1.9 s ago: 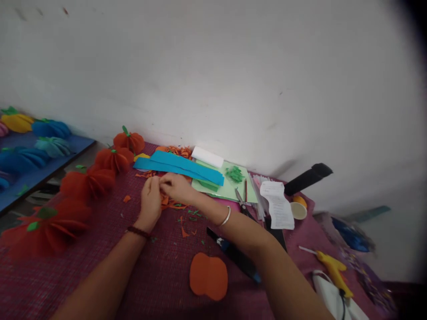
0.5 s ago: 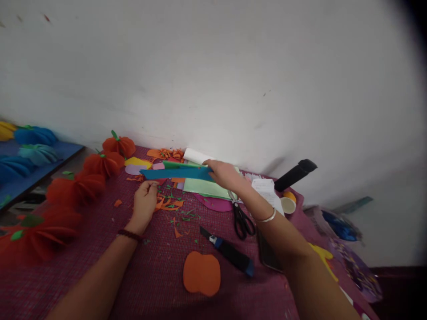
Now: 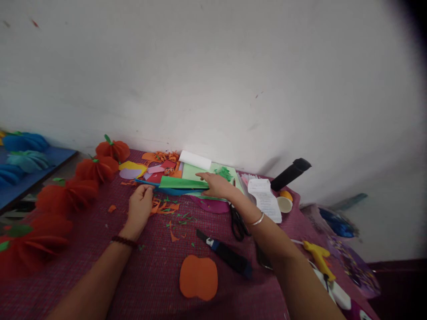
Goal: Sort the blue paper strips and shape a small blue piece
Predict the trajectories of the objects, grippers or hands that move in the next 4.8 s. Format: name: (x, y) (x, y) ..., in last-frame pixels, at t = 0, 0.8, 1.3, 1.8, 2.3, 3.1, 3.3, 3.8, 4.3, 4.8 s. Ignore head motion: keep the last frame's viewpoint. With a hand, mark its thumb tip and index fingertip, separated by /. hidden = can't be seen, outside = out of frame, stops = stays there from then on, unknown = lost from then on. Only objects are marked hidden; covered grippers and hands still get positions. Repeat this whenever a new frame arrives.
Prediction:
long blue paper strips: (177, 191) (184, 193) (184, 193) (184, 193) (183, 192) (186, 196) (187, 197) (193, 190) (198, 191) (195, 206)
dark green paper sheet: (183, 183) (189, 175) (209, 142) (211, 161) stops
left hand: (153, 189)/(155, 189) (165, 199)/(167, 199) (165, 198)/(169, 196) (165, 200)/(171, 200) (165, 202)/(170, 204) (166, 202)/(171, 204) (165, 202)/(171, 204) (166, 202)/(172, 204) (165, 202)/(171, 204) (166, 201)/(166, 203)
right hand: (203, 194)/(196, 174) (207, 188)/(196, 182) (219, 165)/(214, 159) (206, 190)/(203, 180) (202, 200)/(201, 186) (191, 189)/(193, 190) (189, 192)/(192, 194) (195, 182)/(195, 185) (213, 182)/(212, 182) (201, 207)/(200, 207)

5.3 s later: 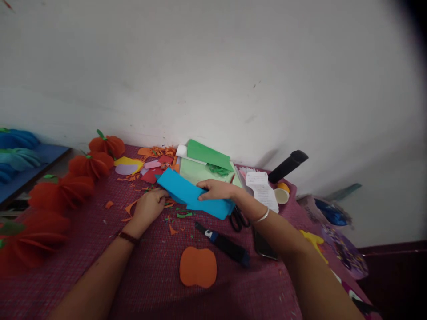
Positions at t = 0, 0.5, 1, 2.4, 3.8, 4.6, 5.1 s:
long blue paper strips: (193, 195) (230, 159) (205, 168) (211, 171) stops
small rounded blue paper piece: hidden (188, 190) (188, 190) (181, 194) (184, 198) (169, 181) (154, 185)
small rounded pink paper piece: hidden hidden hidden (178, 201) hidden (218, 203) (224, 220)
left hand: (163, 197)/(168, 198) (163, 197)/(169, 198) (163, 197)/(170, 198) (178, 193)/(178, 196) (180, 192)/(182, 193) (166, 193)/(169, 183) unknown
right hand: (200, 201)/(198, 198) (228, 157)/(218, 145) (220, 169)/(211, 164) (179, 192)/(181, 188) (189, 190)/(191, 192) (220, 194)/(222, 196) (227, 201)/(224, 202)

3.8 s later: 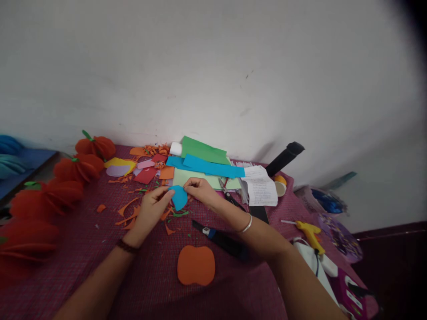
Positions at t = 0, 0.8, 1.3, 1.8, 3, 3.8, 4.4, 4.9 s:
small rounded blue paper piece: (179, 197) (170, 183) (150, 188) (120, 196) (101, 189) (101, 191) (190, 173) (167, 170)
small rounded pink paper piece: hidden (214, 200) (222, 216) stops
small rectangular orange paper piece: (167, 173) (167, 173) (167, 173) (167, 173) (165, 176) (167, 180) (164, 183) (164, 183)
left hand: (174, 191)/(176, 193) (159, 193)/(162, 183) unknown
right hand: (183, 188)/(185, 191) (216, 191)/(218, 192) (223, 197)/(220, 199) (197, 197)/(199, 199) (170, 171)/(168, 173) (173, 168)/(173, 166) (206, 171)/(203, 168) (162, 162)/(160, 155)

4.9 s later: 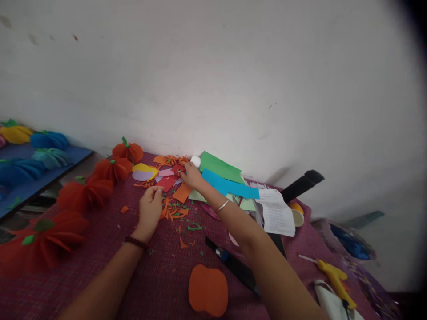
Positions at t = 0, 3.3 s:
left hand: (162, 190)/(164, 190) (140, 178)/(133, 186)
right hand: (182, 173)/(181, 166) (164, 176)/(163, 171)

